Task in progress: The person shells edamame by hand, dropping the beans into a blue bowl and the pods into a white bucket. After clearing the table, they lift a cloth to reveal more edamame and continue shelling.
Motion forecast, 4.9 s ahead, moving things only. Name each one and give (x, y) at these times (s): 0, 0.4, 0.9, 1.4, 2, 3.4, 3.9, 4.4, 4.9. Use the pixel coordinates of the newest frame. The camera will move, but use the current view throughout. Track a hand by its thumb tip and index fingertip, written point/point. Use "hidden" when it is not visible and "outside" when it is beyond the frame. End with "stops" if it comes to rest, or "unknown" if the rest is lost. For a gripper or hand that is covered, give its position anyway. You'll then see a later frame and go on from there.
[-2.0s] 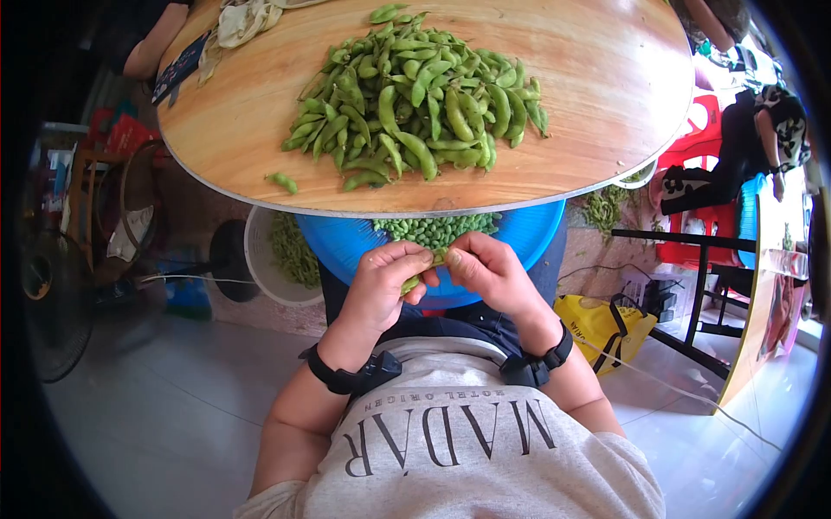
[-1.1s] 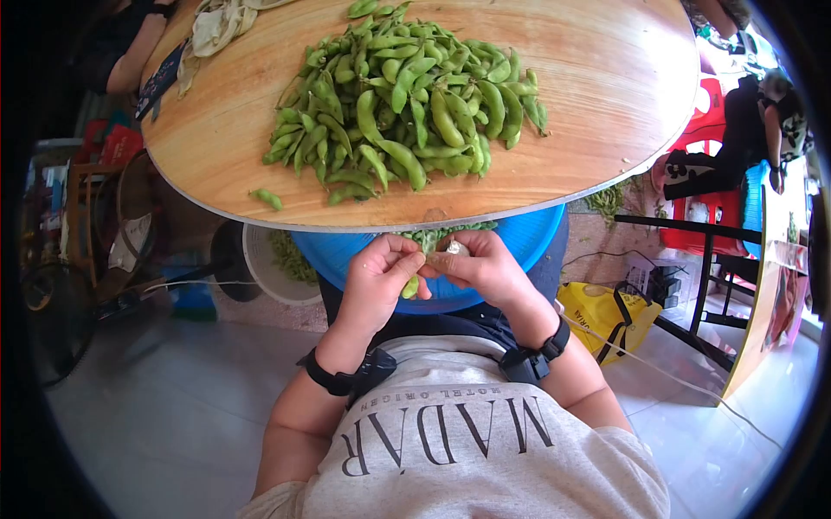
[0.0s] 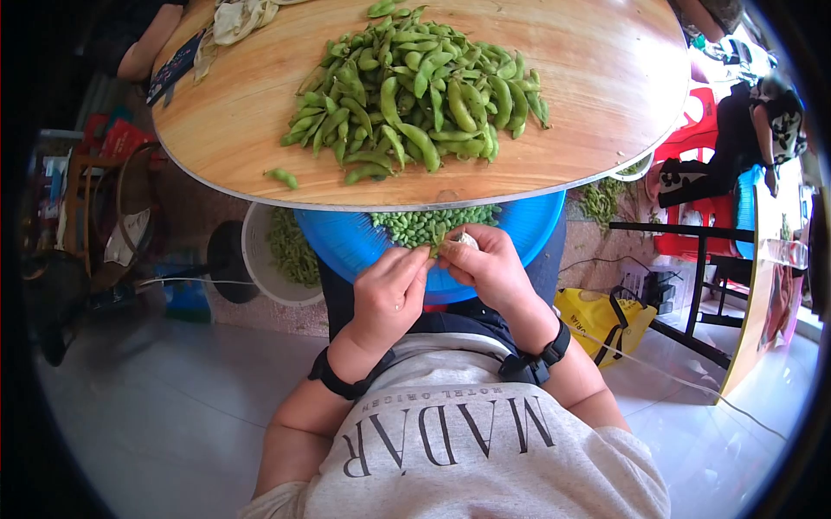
green edamame pod: (435, 250) (440, 239) (423, 258) (408, 257) (287, 255) hidden hidden hidden hidden
short green edamame pod: (282, 176) (282, 176) (282, 176) (282, 176) (282, 176) (438, 266) (422, 268) stops
left hand: (421, 260)/(427, 247) (429, 254)/(434, 254) (423, 263)/(426, 262) (407, 267)/(406, 271) (283, 268)/(282, 261) (433, 276)/(427, 263) (422, 268)/(419, 264) (408, 255)/(416, 265) (422, 269)/(424, 277)
right hand: (444, 246)/(442, 251) (443, 249)/(443, 247) (430, 259)/(438, 249) (415, 264)/(419, 256) (428, 233)/(419, 226) (454, 242)/(449, 275) (432, 248)/(436, 272) (443, 256)/(441, 278) (433, 276)/(431, 266)

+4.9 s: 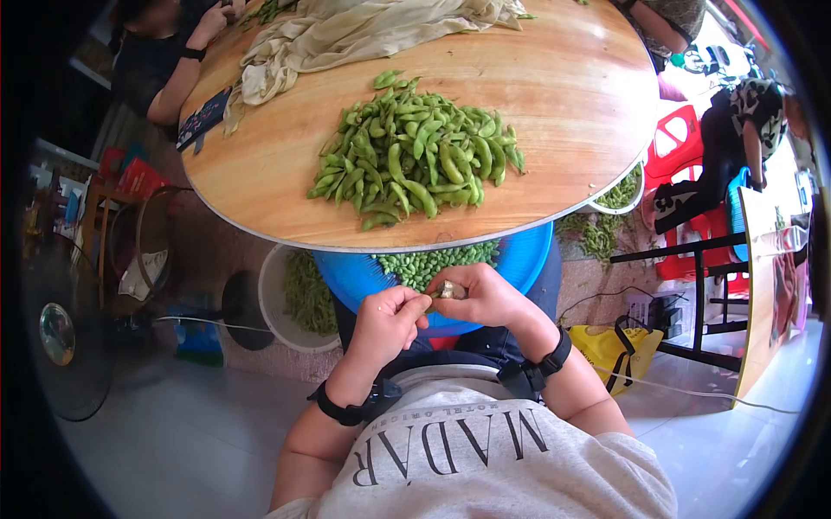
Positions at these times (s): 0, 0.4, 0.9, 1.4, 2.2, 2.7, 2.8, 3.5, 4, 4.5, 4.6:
short green edamame pod: (430, 298) (336, 299) hidden hidden hidden hidden hidden hidden hidden hidden hidden
green edamame pod: hidden hidden (329, 174) (385, 272) (425, 289) (439, 285) (442, 282) (444, 285) (448, 280) stops
left hand: (427, 299)/(429, 307) (341, 309)/(329, 287) (320, 182)/(319, 165) (385, 290)/(380, 279) (422, 301)/(422, 297) (428, 282)/(432, 284) (434, 282)/(439, 286) (443, 293)/(446, 293) stops
right hand: (436, 304)/(434, 297) (449, 279)/(445, 263) (440, 283)/(440, 272) (432, 274)/(415, 295) (438, 276)/(436, 300) (440, 297)/(457, 297) (442, 297)/(458, 295) (453, 276)/(457, 296) (453, 289)/(455, 296) stops

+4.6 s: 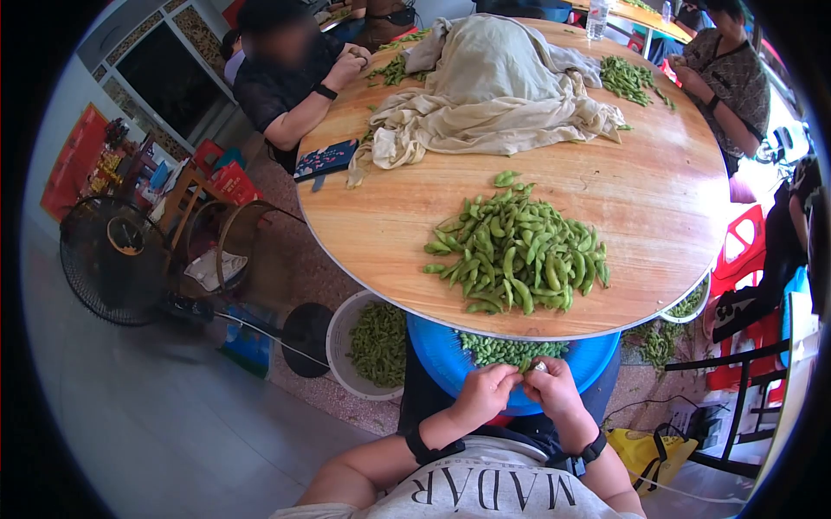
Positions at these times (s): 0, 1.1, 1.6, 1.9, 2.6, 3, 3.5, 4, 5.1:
green edamame pod: (525, 366) (420, 362) hidden hidden hidden hidden hidden hidden hidden
small green edamame pod: (434, 269) (434, 269) (432, 261) (452, 285) (503, 350) (512, 373) (509, 374) (519, 375) (513, 372)
left hand: (519, 376)/(516, 375) (416, 365)/(414, 355) (423, 269)/(418, 261) (425, 273)/(422, 266) (507, 357)/(511, 355) (507, 383)/(505, 370) (507, 380)/(503, 372) (512, 382)/(512, 374) (510, 354)/(512, 365)
right hand: (525, 374)/(526, 378) (538, 373)/(534, 358) (528, 376)/(528, 366) (512, 382)/(514, 372) (513, 375)/(518, 362) (531, 356)/(514, 383) (521, 360)/(518, 385) (528, 366)/(524, 389) (518, 365)/(520, 376)

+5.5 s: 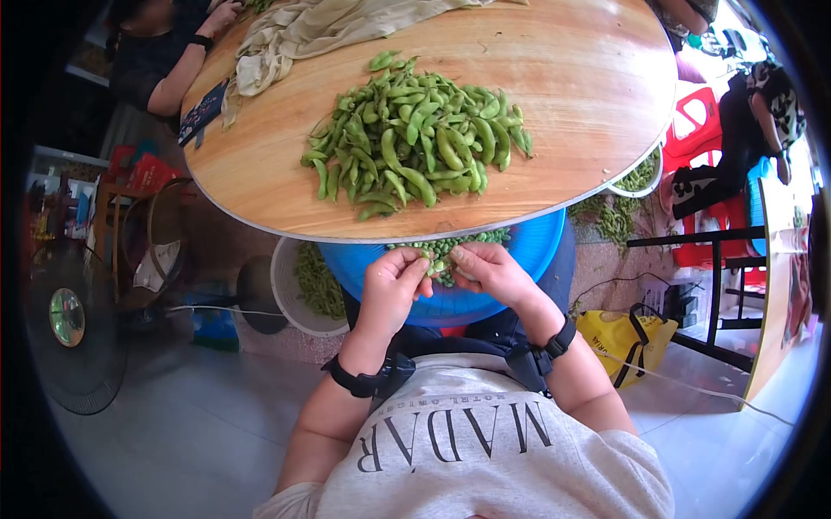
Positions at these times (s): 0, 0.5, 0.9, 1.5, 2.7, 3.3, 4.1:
left hand: (426, 260)/(431, 259) (433, 269)/(434, 262) (429, 270)/(427, 257) (428, 274)/(435, 272) (428, 265)/(432, 266) (422, 278)/(417, 268) (321, 175)/(304, 166)
right hand: (455, 251)/(450, 269) (445, 276)/(448, 273) (442, 278)/(445, 270) (439, 272)/(441, 270) (441, 261)/(446, 278) (437, 286)/(438, 279) (480, 245)/(474, 228)

